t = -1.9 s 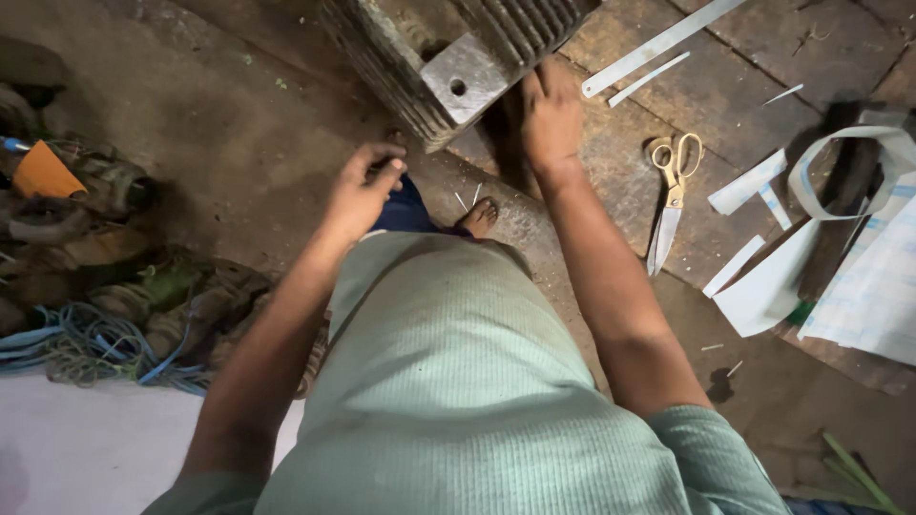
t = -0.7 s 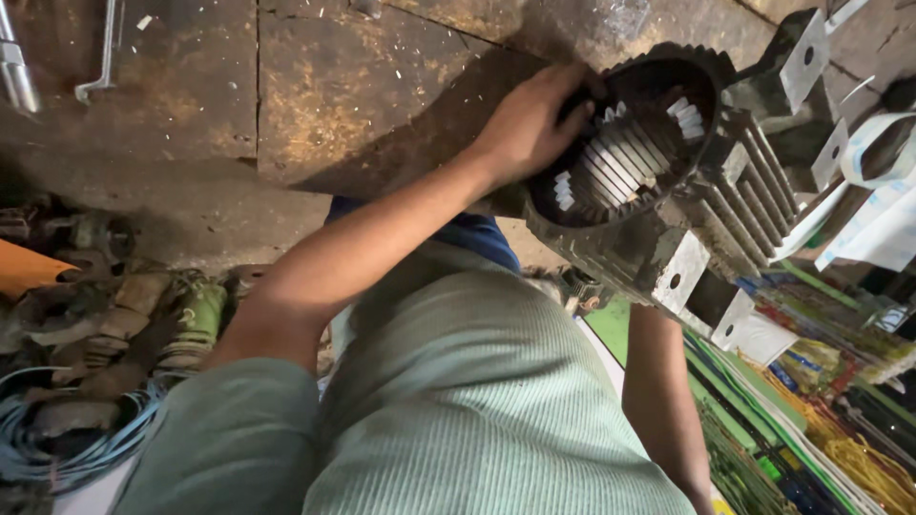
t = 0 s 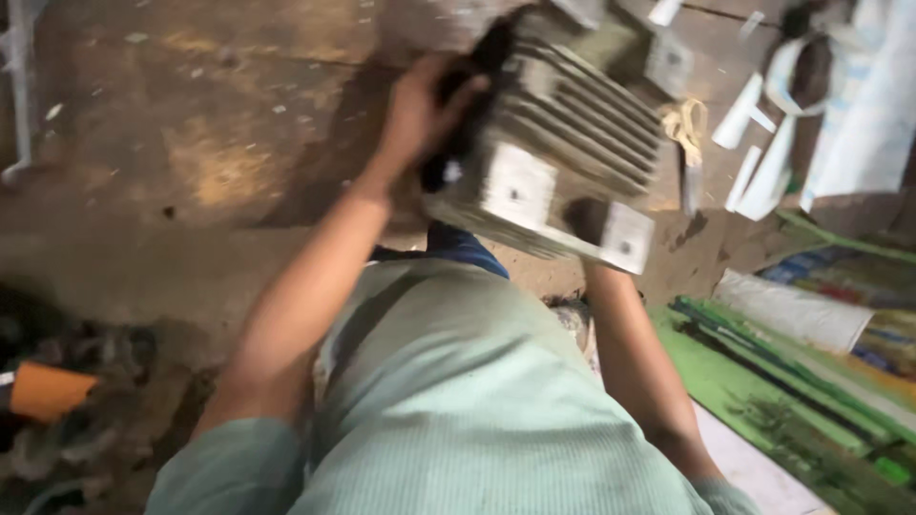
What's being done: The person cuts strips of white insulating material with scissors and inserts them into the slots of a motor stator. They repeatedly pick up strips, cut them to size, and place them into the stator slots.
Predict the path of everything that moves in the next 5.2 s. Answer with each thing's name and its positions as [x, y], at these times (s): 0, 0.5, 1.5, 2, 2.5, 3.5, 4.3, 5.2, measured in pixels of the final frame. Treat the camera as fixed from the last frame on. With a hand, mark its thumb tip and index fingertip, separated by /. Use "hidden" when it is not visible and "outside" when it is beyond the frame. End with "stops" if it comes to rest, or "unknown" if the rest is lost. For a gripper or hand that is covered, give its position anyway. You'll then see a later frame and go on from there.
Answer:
ribbed metal motor stator: [558, 129] [478, 137] stops
gold-handled scissors: [688, 150] [688, 150] [688, 150] [688, 150] [688, 150] [688, 150] hidden [703, 223]
large white insulation sheet with blue print: [866, 107] [866, 107] [866, 107] [866, 107] [866, 107] [870, 105] [743, 108] [718, 76]
left hand: [479, 84]/[466, 70] [557, 222]/[526, 186] unknown
right hand: [574, 187]/[579, 167] [659, 169]/[667, 152] [696, 145]/[711, 116] [701, 143]/[713, 119] [700, 142]/[717, 117] [779, 111]/[806, 101] [689, 177]/[704, 155] [703, 215]/[706, 216]

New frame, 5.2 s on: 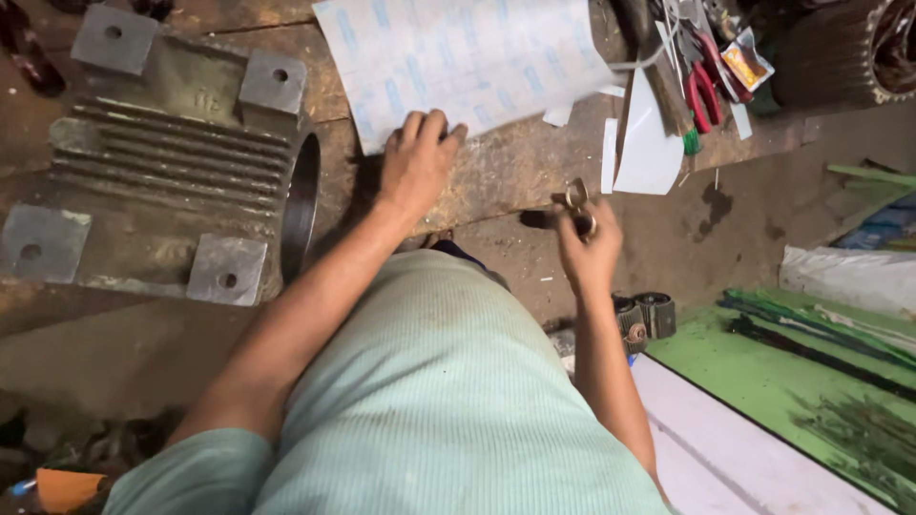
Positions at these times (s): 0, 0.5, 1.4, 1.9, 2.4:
gold-handled scissors: [572, 215] [570, 236] [558, 244] [552, 238] [556, 234]
large white insulation sheet with blue print: [465, 64] [472, 85] [465, 102] [452, 111] [489, 102]
left hand: [446, 152]/[461, 130] [436, 168]/[446, 151] [421, 157]/[424, 134] [447, 174]/[438, 149] [439, 143]/[414, 104]
right hand: [559, 207]/[570, 207] [602, 256]/[581, 247] [566, 272]/[574, 275] [559, 263]/[564, 267] [563, 260]/[570, 266]

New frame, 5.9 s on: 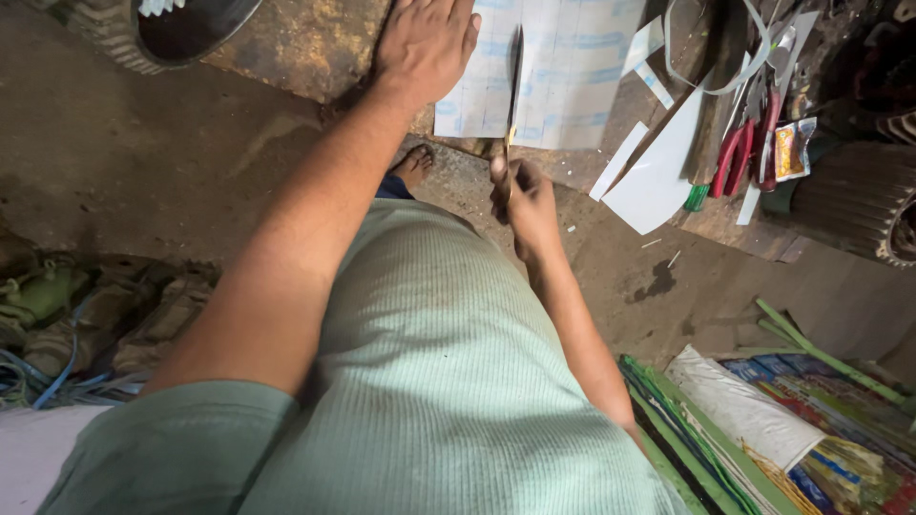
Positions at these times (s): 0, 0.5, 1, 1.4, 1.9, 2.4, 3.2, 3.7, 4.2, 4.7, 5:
gold-handled scissors: [510, 132] [515, 99] [516, 91] [517, 76] [523, 44] [530, 4] outside outside outside outside [622, 6]
large white insulation sheet with blue print: hidden [544, 55] [548, 48] [551, 46] [560, 38] [573, 25] outside outside outside outside [672, 6]
right hand: [497, 160]/[499, 181] [508, 124]/[506, 154] [506, 114]/[506, 145] [506, 99]/[508, 132] [511, 68]/[511, 104] [515, 32]/[517, 73] outside/[519, 23] outside/[527, 4] outside outside [592, 47]/[602, 71]

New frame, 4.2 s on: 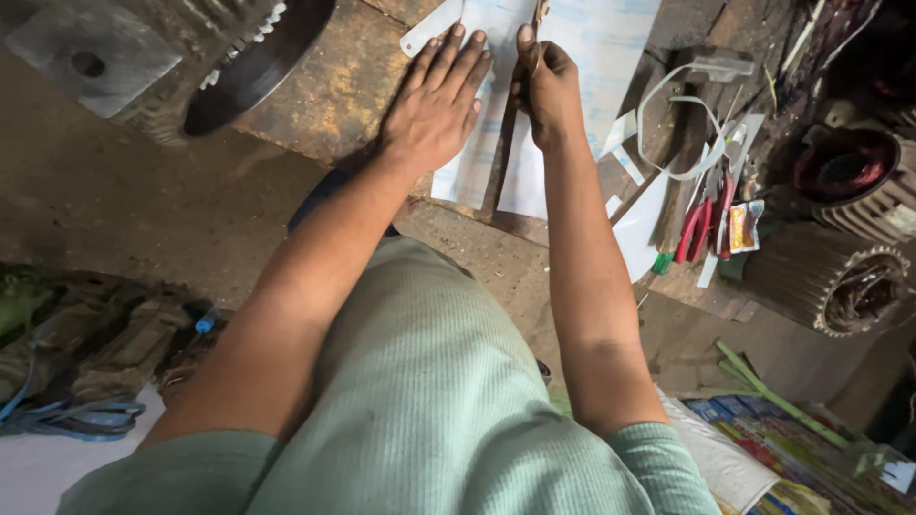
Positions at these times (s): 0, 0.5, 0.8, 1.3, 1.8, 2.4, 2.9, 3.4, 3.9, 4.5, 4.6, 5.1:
gold-handled scissors: [541, 11] [557, 22] [602, 97] [535, 249] [532, 238] [531, 239] [547, 229] [552, 227] [567, 192] [514, 249] [514, 243] [513, 228]
large white insulation sheet with blue print: [590, 74] [610, 78] [646, 110] [689, 222] stops
long white insulation strip: hidden [489, 93] [483, 85] [476, 25] [512, 76] [511, 95] [521, 114] [486, 88] [449, 82] [556, 82] [570, 98] [562, 101]
left hand: [480, 104]/[484, 49] [478, 100]/[483, 46] [484, 95]/[451, 19] [503, 60]/[469, 17] [573, 130]/[538, 149] [588, 148]/[562, 114] [590, 176]/[563, 143] [513, 130]/[467, 77] [442, 76]/[446, 60] [547, 108]/[518, 43] [562, 127]/[537, 59] [565, 123]/[543, 66]
right hand: [526, 27]/[524, 62] [537, 40]/[539, 74] [575, 129]/[583, 149] [510, 287]/[526, 286] [516, 288]/[499, 276] [505, 280]/[501, 280] [520, 271]/[509, 266] [526, 265]/[518, 266] [543, 225]/[531, 228] [508, 310]/[486, 282] [508, 306]/[485, 280] [486, 281]/[488, 276]

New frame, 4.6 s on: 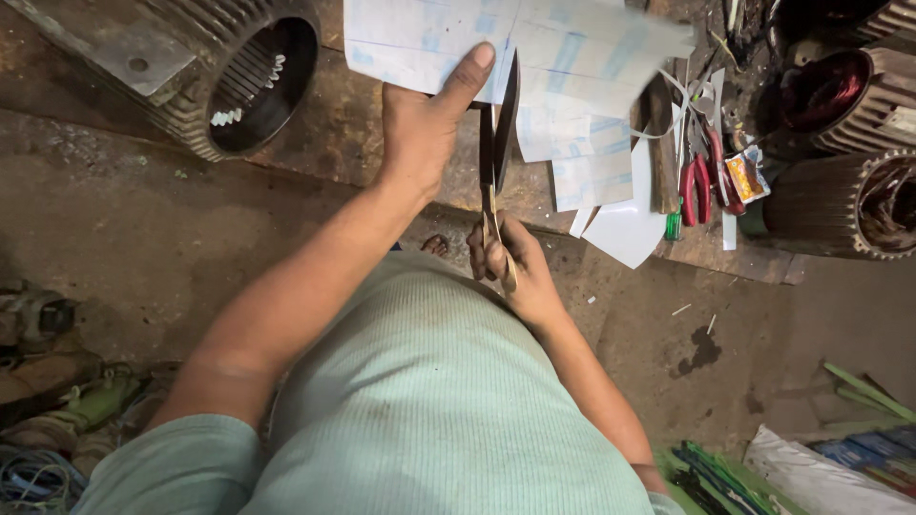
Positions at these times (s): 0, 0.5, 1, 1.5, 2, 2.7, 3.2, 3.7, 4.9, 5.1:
gold-handled scissors: [491, 197] [491, 190] [503, 179] [517, 147] [505, 206] [496, 188] [499, 192] [510, 193] [529, 158] [524, 147]
long white insulation strip: [494, 47] [487, 50] [480, 60] [460, 54] [511, 32] [526, 48] [526, 53] [536, 83] [522, 92] [500, 72]
left hand: [486, 62]/[465, 32] [487, 58]/[470, 34] [505, 81]/[481, 52] [501, 77]/[489, 67] [491, 45]/outside [515, 68]/[504, 46] outside [487, 46]/[485, 41] [490, 76]/[484, 86] [470, 35]/[463, 41]
right hand: [493, 249]/[478, 246] [474, 240]/[483, 244] [485, 222]/[487, 227] [502, 186]/[499, 197] [503, 256]/[488, 243] [475, 236]/[477, 232] [478, 239]/[488, 242] [486, 242]/[496, 245] [503, 195]/[502, 202] [502, 188]/[501, 199]

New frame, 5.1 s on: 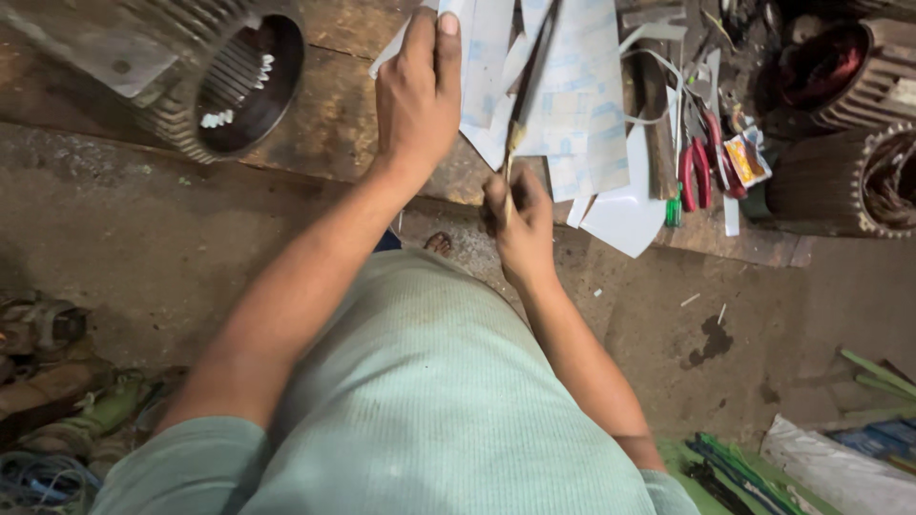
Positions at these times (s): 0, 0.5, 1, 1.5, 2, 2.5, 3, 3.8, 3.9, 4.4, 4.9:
gold-handled scissors: [514, 136] [477, 189] [480, 193] [494, 180] [506, 170] [514, 163] [544, 196] [506, 99] [502, 85] [444, 172] [451, 170]
long white insulation strip: [484, 60] [505, 37] [505, 44] [524, 66] [524, 84] [515, 93] hidden hidden hidden hidden hidden
white insulation piece with blue print: [487, 140] [487, 140] [487, 140] [487, 140] [487, 140] [487, 140] [487, 140] [451, 102] [444, 94] outside outside
left hand: [450, 23]/[446, 31] outside [473, 4]/outside [500, 53]/[486, 24] [507, 81]/[497, 75] [509, 100]/[498, 96] [494, 75]/[462, 52] [441, 65]/[433, 53] [450, 91]/[444, 69] outside outside
right hand: [492, 178]/[493, 190] [467, 242]/[466, 236] [468, 244]/[473, 244] [482, 229]/[483, 230] [487, 210]/[491, 219] [491, 206]/[493, 216] [522, 222]/[519, 240] [470, 144]/[482, 147] [463, 126]/[476, 136] [429, 230]/[437, 213] [424, 216]/[444, 221]

